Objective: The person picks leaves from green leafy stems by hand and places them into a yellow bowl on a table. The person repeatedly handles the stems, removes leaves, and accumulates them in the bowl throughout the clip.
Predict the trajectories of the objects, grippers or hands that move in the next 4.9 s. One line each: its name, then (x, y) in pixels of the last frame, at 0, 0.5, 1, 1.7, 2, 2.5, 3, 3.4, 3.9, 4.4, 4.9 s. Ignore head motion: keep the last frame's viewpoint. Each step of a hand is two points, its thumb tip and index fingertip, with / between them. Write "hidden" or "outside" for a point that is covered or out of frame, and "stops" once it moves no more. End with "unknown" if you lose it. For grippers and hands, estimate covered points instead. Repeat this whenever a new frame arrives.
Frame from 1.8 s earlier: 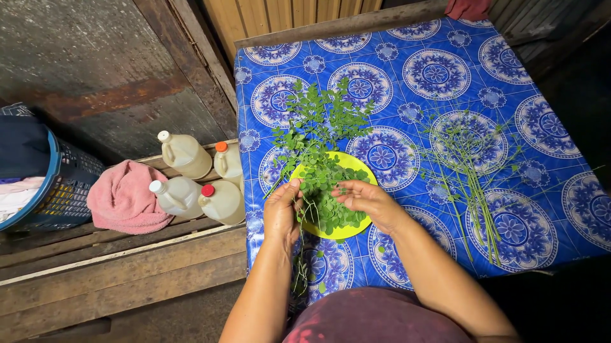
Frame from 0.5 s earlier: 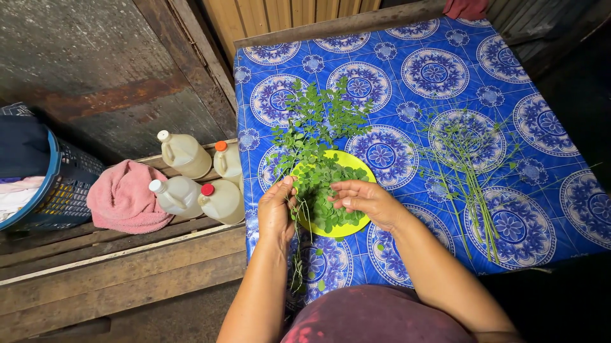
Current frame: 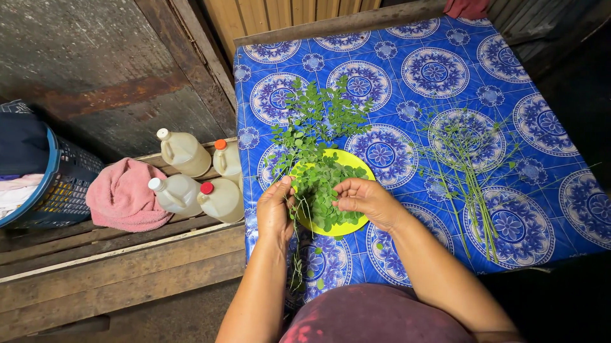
right hand: (341, 204)/(335, 192) (341, 195)/(339, 198) (349, 187)/(344, 191) (340, 194)/(336, 190) (344, 192)/(341, 192) (336, 203)/(334, 184) (336, 186)/(332, 181) (342, 192)/(342, 192) (336, 207)/(336, 188) (343, 193)/(344, 191) (330, 197)/(331, 189)

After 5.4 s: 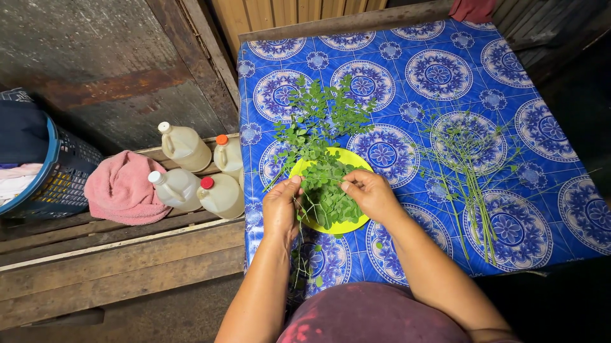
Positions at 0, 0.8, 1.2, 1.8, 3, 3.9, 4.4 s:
thin green leafy sprig: (304, 209) (310, 210) (314, 212) (317, 214) (323, 215) stops
left hand: (296, 179)/(302, 181) (307, 182)/(311, 182) (312, 184)/(316, 185) (317, 187)/(320, 189) (325, 190)/(326, 194) (327, 187)/(326, 190) (321, 183)/(323, 186)

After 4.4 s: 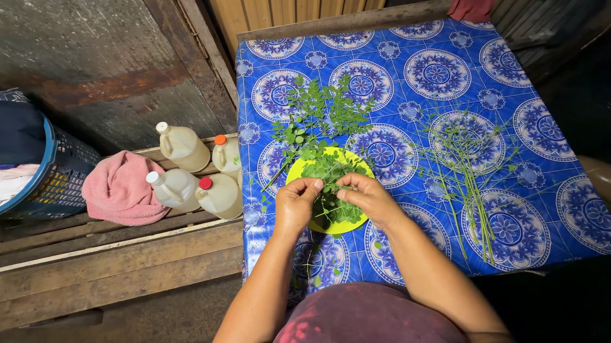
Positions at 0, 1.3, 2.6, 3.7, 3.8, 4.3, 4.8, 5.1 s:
thin green leafy sprig: (321, 212) (319, 212) (315, 211) (322, 227) stops
left hand: (320, 183)/(322, 185) (319, 183)/(322, 183) (313, 183)/(315, 185) (332, 204)/(329, 205) (333, 205)/(330, 207) stops
right hand: (340, 194)/(335, 188) (338, 194)/(335, 192) (345, 195)/(344, 191) (361, 175)/(359, 172) (358, 178)/(352, 173) (356, 181)/(354, 181) (357, 177)/(348, 179) (351, 177)/(344, 182)

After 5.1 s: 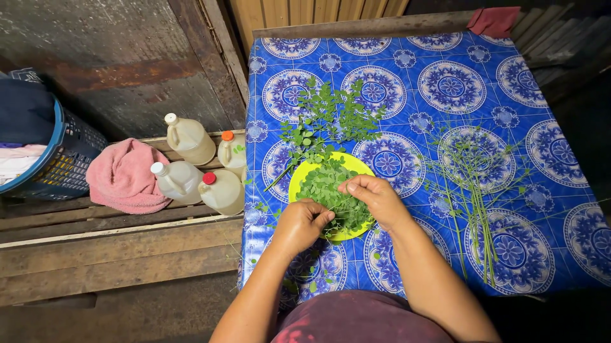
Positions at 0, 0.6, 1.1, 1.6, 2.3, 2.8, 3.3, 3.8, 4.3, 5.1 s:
left hand: (333, 216)/(326, 216) (333, 209)/(326, 212) (332, 205)/(326, 208) (332, 208)/(326, 211) (335, 206)/(329, 209) (335, 204)/(330, 208) (332, 203)/(327, 206) (332, 203)/(327, 206) (332, 205)/(327, 207) (340, 208)/(333, 211)

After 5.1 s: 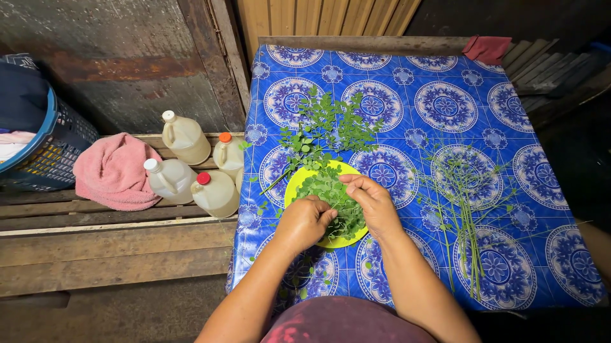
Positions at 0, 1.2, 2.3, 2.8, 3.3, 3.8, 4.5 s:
thin green leafy sprig: (318, 232) (317, 233) (315, 231) (313, 230) (305, 227) (312, 228) (316, 221)
left hand: (336, 214)/(328, 217) (335, 217)/(329, 218) (330, 212)/(324, 214) (327, 209)/(321, 210) (317, 193)/(321, 197) (329, 207)/(330, 203) (341, 197)/(340, 185)
right hand: (349, 188)/(345, 188) (344, 193)/(341, 194) (351, 196)/(348, 193) (358, 181)/(354, 180) (371, 178)/(366, 182) (358, 181)/(350, 180) (358, 183)/(351, 179)

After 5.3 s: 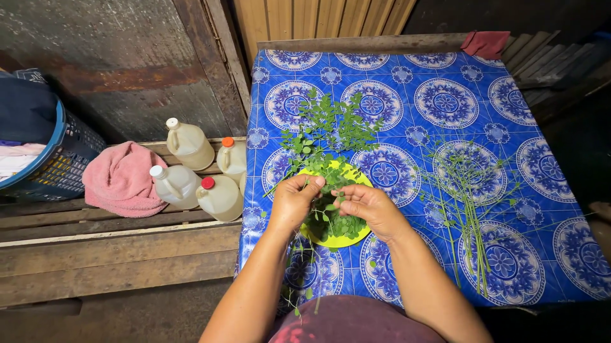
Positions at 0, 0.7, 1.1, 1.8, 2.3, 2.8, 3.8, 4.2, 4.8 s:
right hand: (344, 205)/(336, 194) (347, 201)/(339, 199) (341, 200)/(335, 197) (345, 191)/(338, 186) (347, 189)/(345, 191) (335, 201)/(333, 183) (336, 198)/(336, 189) (333, 199)/(335, 194) (351, 189)/(352, 189)

